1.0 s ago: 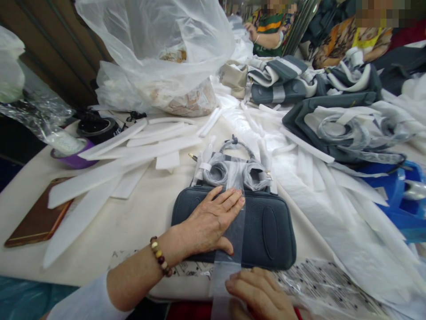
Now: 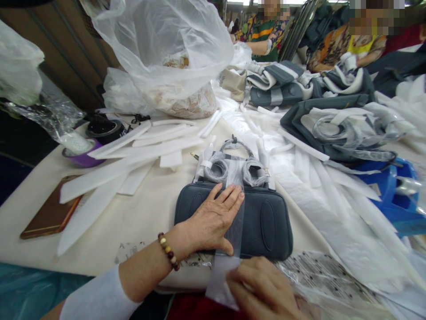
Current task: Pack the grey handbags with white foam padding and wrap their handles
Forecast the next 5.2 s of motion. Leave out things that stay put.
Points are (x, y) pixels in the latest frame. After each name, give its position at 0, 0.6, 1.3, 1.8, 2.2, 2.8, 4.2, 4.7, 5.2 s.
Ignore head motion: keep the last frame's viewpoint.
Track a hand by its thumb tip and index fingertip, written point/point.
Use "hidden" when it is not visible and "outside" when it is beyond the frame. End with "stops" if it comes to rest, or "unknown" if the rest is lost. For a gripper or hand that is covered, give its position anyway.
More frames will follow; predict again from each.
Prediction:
translucent wrapping strip: (230, 242) (233, 225) (234, 225) (230, 225) (232, 218) (234, 213) hidden hidden (230, 210)
left hand: (232, 255)/(243, 198) (229, 224)/(244, 199) (217, 228)/(244, 201) (218, 230)/(242, 198) (220, 231)/(234, 218) (224, 242)/(236, 228) unknown
right hand: (240, 281)/(228, 287) (237, 223)/(235, 230) (237, 219)/(237, 227) (233, 215)/(235, 224) (235, 216)/(237, 217) (241, 217)/(239, 213) outside/(422, 199) outside/(425, 254) outside

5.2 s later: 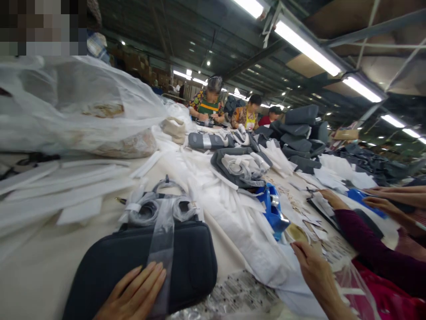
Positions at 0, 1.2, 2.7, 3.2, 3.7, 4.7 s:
piece of clear tape: (289, 240) (167, 241) hidden hidden hidden hidden
piece of clear tape: hidden hidden hidden (290, 233) (280, 242) (158, 255)
right hand: (296, 247)/(295, 249) (169, 241)/(171, 225) (282, 202)/(281, 203) (292, 234)/(291, 239) (283, 250)/(286, 251) (159, 249)/(160, 250)

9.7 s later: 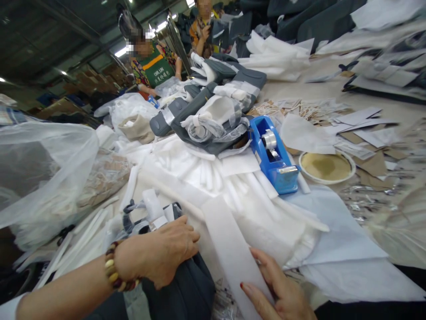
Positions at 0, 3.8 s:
grey handbag: (160, 283) outside
right hand: (251, 283)/(246, 252) outside

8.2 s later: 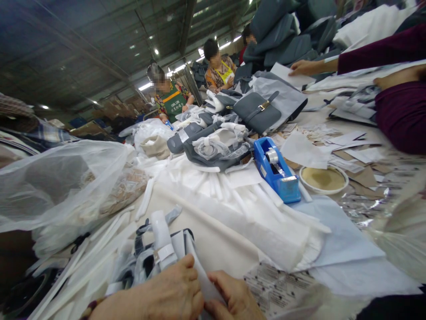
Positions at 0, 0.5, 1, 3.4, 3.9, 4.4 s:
grey handbag: hidden outside (164, 319) (180, 305) (189, 280) (191, 271)
translucent wrapping strip: hidden outside hidden outside (166, 288) (164, 280)
wide white foam strip: (200, 276) (207, 299) (205, 298) hidden hidden hidden
right hand: (211, 306)/(199, 287) outside (220, 319)/outside (158, 301)/(187, 244) (192, 278)/(200, 231) (187, 271)/(172, 244)

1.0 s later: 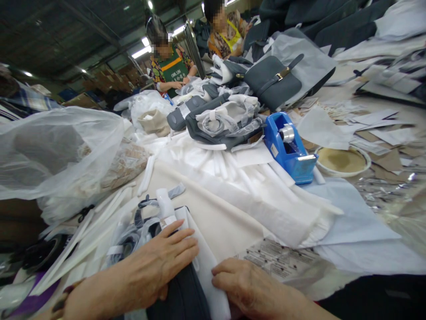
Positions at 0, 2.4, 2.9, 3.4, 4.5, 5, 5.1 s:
grey handbag: (170, 280) (183, 269) (192, 250) (193, 242) stops
translucent wrapping strip: hidden (155, 289) (171, 257) (168, 250) hidden hidden hidden
left hand: (169, 281)/(197, 257) (154, 283)/(140, 246) (168, 260)/(156, 234) (169, 259)/(162, 233) (160, 251)/(156, 234) (65, 317)/(50, 319) outside
right hand: (223, 285)/(220, 301) (164, 269)/(190, 220) (196, 250)/(203, 208) (190, 243)/(176, 219) (120, 233)/(123, 228) (106, 254)/(106, 250) (92, 270)/(91, 268)

